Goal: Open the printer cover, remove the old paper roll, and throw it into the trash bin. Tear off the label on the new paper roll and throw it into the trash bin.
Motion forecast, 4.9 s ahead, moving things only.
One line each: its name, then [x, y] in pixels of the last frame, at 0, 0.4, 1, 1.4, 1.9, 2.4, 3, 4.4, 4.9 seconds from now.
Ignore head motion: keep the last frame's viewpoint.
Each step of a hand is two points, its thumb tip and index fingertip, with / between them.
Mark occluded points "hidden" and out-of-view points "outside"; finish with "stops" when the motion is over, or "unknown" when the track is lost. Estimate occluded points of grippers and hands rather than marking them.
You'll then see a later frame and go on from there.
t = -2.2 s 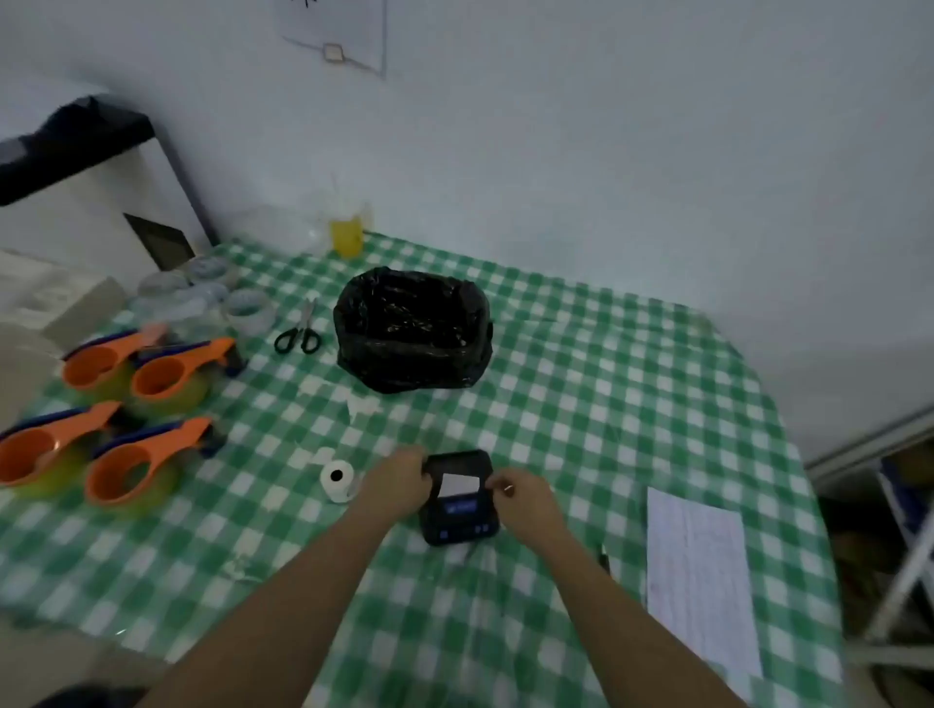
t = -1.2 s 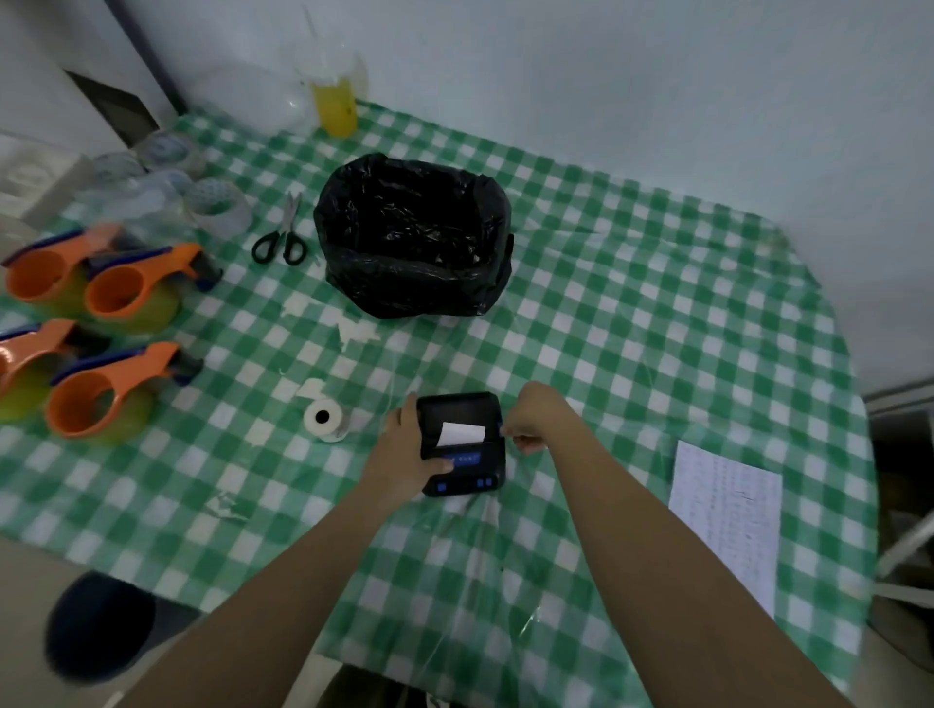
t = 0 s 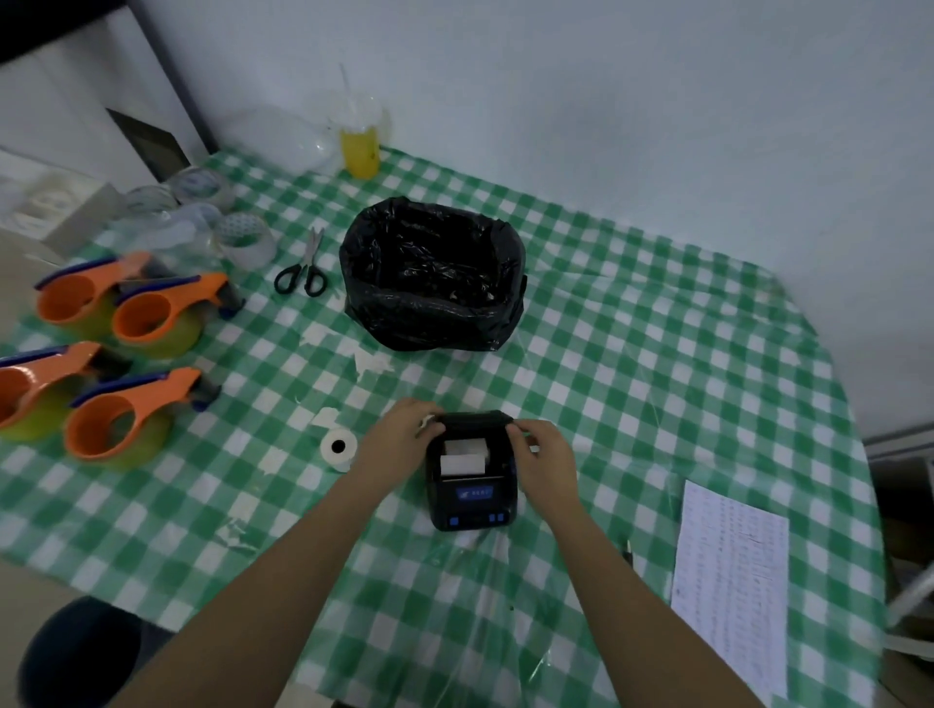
small used white paper roll: [464, 457] [464, 450] [487, 383] [440, 259] [417, 274] stops
full white paper roll: [340, 448] [340, 448] [340, 448] [340, 448] [389, 442] [446, 435] [480, 451] [415, 331] [463, 391]
small red-bordered white label: hidden hidden hidden hidden hidden [459, 434] [497, 445] [412, 289] [412, 289]
left hand: [439, 422]/[442, 409] [440, 397]/[443, 394] [422, 368]/[427, 358] [378, 349]/[382, 341] [365, 462]/[342, 423] [457, 450]/[449, 403] [498, 483]/[497, 427] [427, 339]/[407, 317] [478, 408]/[465, 370]
right hand: [514, 426]/[508, 424] [476, 454]/[481, 434] [517, 362]/[513, 366] [454, 267]/[465, 247] [463, 411]/[448, 397] [465, 435]/[457, 420] [508, 444]/[495, 436] [464, 258]/[465, 269] [485, 390]/[479, 371]

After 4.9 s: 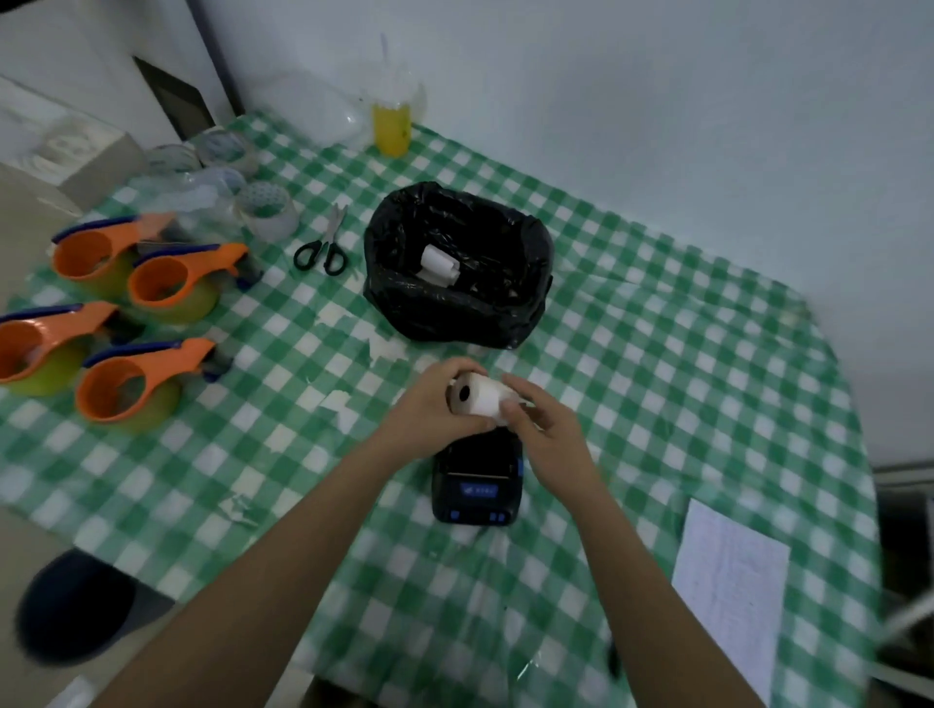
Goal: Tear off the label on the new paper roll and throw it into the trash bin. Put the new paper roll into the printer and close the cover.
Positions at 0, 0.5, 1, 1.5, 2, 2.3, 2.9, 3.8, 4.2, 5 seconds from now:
full white paper roll: [483, 397] [507, 468] [505, 459] [504, 454] [488, 460] [488, 454] [479, 452] [480, 456] [481, 462] [480, 471]
left hand: [497, 417]/[488, 376] [516, 479]/[506, 446] [510, 465]/[500, 435] [511, 446]/[496, 429] [494, 453]/[480, 448] [494, 452]/[485, 446] [458, 447]/[453, 441] [471, 429]/[478, 416] [465, 441]/[473, 425] [457, 496]/[463, 435]
right hand: [506, 399]/[501, 378] [524, 461]/[521, 444] [523, 450]/[519, 428] [516, 452]/[508, 428] [481, 499]/[496, 459] [500, 480]/[498, 472] [496, 467]/[497, 474] [500, 479]/[494, 474] [496, 474]/[493, 476] [488, 492]/[491, 458]

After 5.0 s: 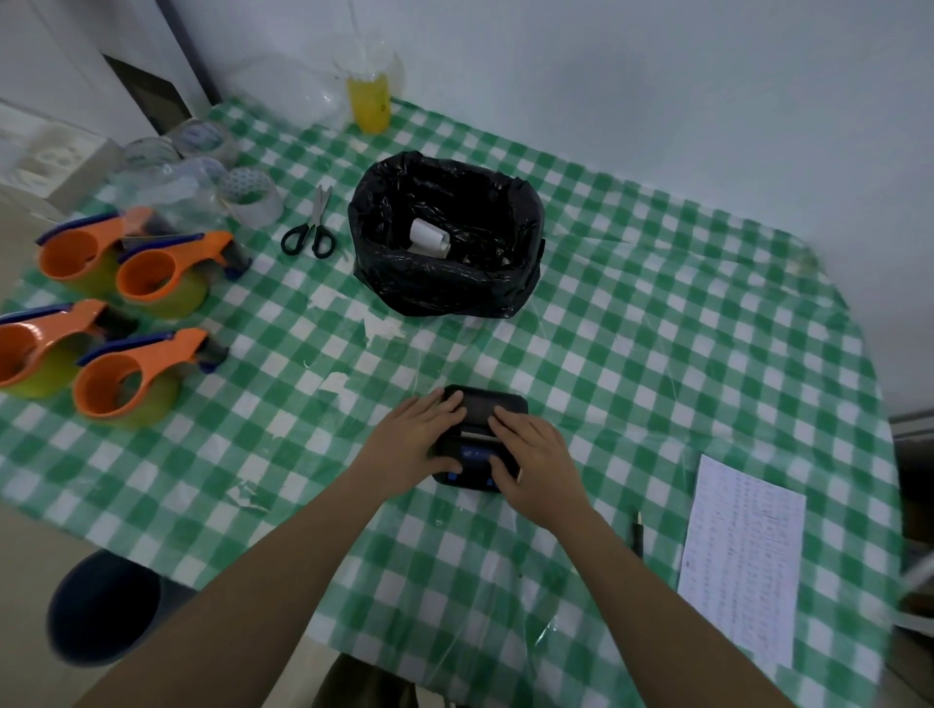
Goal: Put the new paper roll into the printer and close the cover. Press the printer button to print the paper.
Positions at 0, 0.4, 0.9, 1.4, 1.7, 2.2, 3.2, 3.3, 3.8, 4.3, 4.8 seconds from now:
left hand: [462, 463]/[464, 403] [462, 461]/[462, 406] [445, 479]/[433, 421] [450, 477]/[440, 426] [452, 478]/[441, 429] [451, 477]/[441, 431] [451, 479]/[441, 430] [451, 478]/[440, 429] [451, 478]/[441, 430] [450, 462]/[440, 433] [450, 465]/[439, 435]
right hand: [491, 456]/[494, 424] [489, 458]/[491, 433] [511, 467]/[526, 430] [512, 471]/[526, 432] [511, 471]/[527, 432] [510, 472]/[525, 433] [513, 472]/[527, 433] [513, 473]/[528, 433] [512, 472]/[527, 432] [506, 479]/[512, 455] [507, 487]/[517, 461]

